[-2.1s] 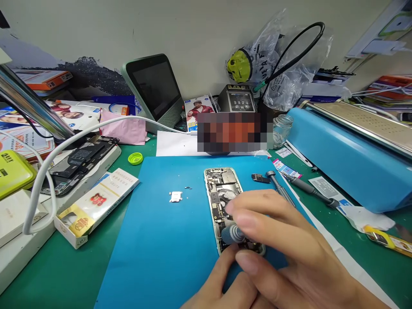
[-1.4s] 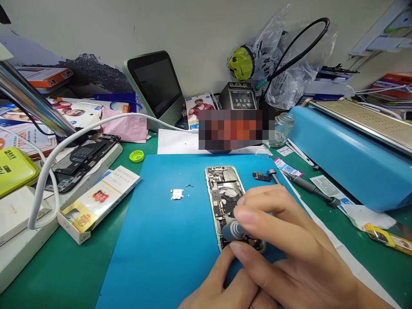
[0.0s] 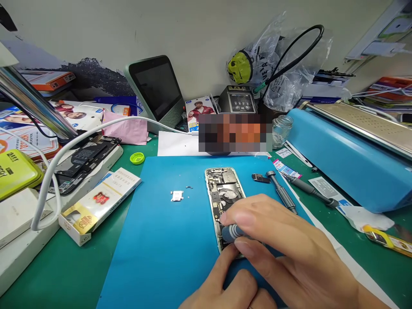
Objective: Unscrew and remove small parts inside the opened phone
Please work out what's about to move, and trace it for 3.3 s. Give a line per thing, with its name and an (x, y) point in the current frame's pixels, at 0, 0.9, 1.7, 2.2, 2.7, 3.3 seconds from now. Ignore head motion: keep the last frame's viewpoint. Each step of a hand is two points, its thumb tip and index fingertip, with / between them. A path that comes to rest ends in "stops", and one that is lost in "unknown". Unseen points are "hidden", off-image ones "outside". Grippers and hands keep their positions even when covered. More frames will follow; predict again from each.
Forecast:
silver precision screwdriver: (232, 233) (234, 229) (251, 226) (312, 182) (276, 173) (251, 183)
left hand: (270, 299)/(263, 293) outside/(261, 299) unknown
right hand: (246, 237)/(228, 221) (238, 237)/(228, 211) (248, 233)/(282, 195) (288, 187)/(341, 146) (276, 175)/(272, 181) (263, 188)/(252, 190)

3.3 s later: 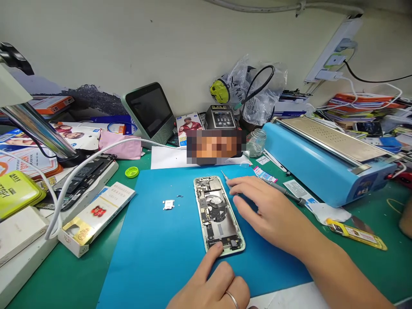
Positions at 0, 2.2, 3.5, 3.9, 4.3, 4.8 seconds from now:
dark gray precision screwdriver: hidden (259, 185) (211, 223) (205, 230) (202, 235) (203, 230)
right hand: (240, 191)/(232, 194) (256, 193)/(263, 173) (223, 228)/(209, 208) (223, 234)/(202, 217) (215, 233)/(197, 227) (221, 233)/(197, 219)

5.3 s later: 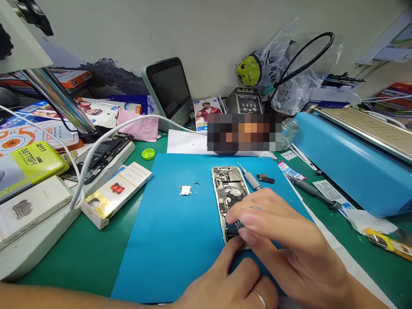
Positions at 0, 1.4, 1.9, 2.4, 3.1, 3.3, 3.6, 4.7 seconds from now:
dark gray precision screwdriver: hidden hidden (379, 193) (325, 175) (306, 177) (304, 179) (298, 178) (298, 178)
small black phone speaker module: (265, 179) (265, 179) (265, 179) (265, 179) (265, 179) (265, 179) (265, 179) (262, 222)

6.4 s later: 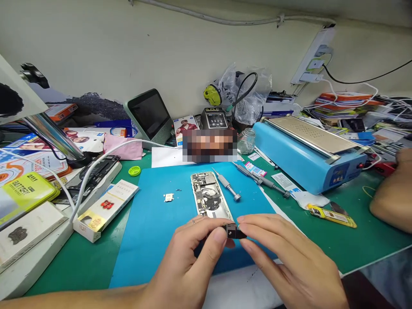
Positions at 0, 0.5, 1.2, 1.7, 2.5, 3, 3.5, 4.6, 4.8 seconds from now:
small black phone speaker module: (234, 232) (231, 232) (228, 232) (238, 240) (237, 241) (239, 242) (238, 244) (236, 250) (241, 235)
left hand: (225, 227)/(237, 240) (224, 223)/(234, 257) (226, 226)/(234, 261) (227, 223)/(234, 259) (225, 225)/(233, 262) (227, 227)/(236, 263) (226, 227)/(234, 263) (235, 230)/(240, 276) (231, 226)/(244, 256)
right hand: (248, 237)/(239, 231) (232, 230)/(226, 216) (236, 224)/(229, 246) (245, 217)/(241, 232) (250, 204)/(242, 218) (254, 197)/(249, 202) (249, 202)/(239, 200) (234, 244)/(223, 232) (240, 232)/(235, 223)

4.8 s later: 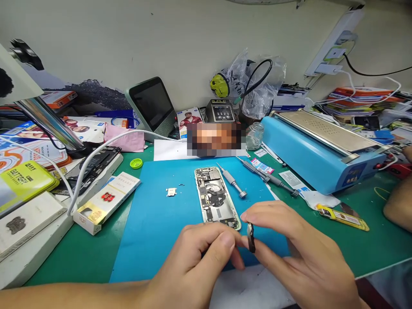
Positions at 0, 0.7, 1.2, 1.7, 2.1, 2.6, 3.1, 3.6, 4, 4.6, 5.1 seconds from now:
small black phone speaker module: (251, 238) (245, 238) (248, 248) (250, 246) (234, 213) (229, 220) (232, 224) (228, 223) (229, 223) stops
left hand: (242, 229)/(254, 259) (235, 228)/(243, 257) (242, 238)/(241, 258) (236, 233)/(225, 264) (262, 289)/(244, 275) (238, 267)/(238, 233) (225, 265)/(232, 229) outside/(228, 231) outside/(230, 231) outside/(231, 229) outside/(231, 230)
right hand: (249, 234)/(245, 225) (249, 241)/(245, 231) (249, 240)/(247, 254) (251, 252)/(246, 240) (239, 215)/(234, 211) (233, 220)/(227, 217) (238, 224)/(228, 218) (237, 220)/(230, 221) (237, 219)/(229, 221) (244, 213)/(233, 211) (241, 218)/(229, 215)

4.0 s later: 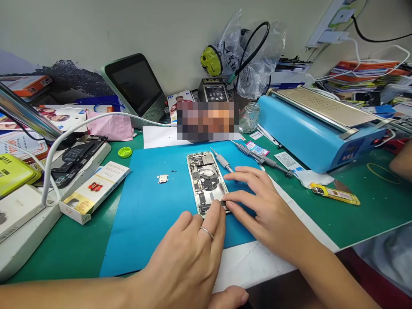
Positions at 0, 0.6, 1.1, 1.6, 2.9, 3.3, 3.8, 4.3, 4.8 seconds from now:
silver precision screwdriver: (223, 162) (223, 162) (223, 162) (223, 162) (223, 162) (222, 166) (251, 172) (248, 153) (259, 154)
left hand: (245, 293)/(224, 212) (241, 285)/(226, 210) (246, 288)/(225, 211) (237, 287)/(227, 210) (247, 293)/(226, 212) (247, 291)/(226, 212) (248, 291)/(225, 212) (244, 285)/(229, 211) (240, 287)/(227, 209)
right hand: (231, 200)/(223, 202) (238, 193)/(227, 192) (235, 198)/(223, 197) (255, 176)/(243, 171) (240, 183)/(225, 173) (235, 184)/(223, 180) (259, 177)/(248, 168) (251, 144)/(245, 130) (253, 152)/(259, 128)

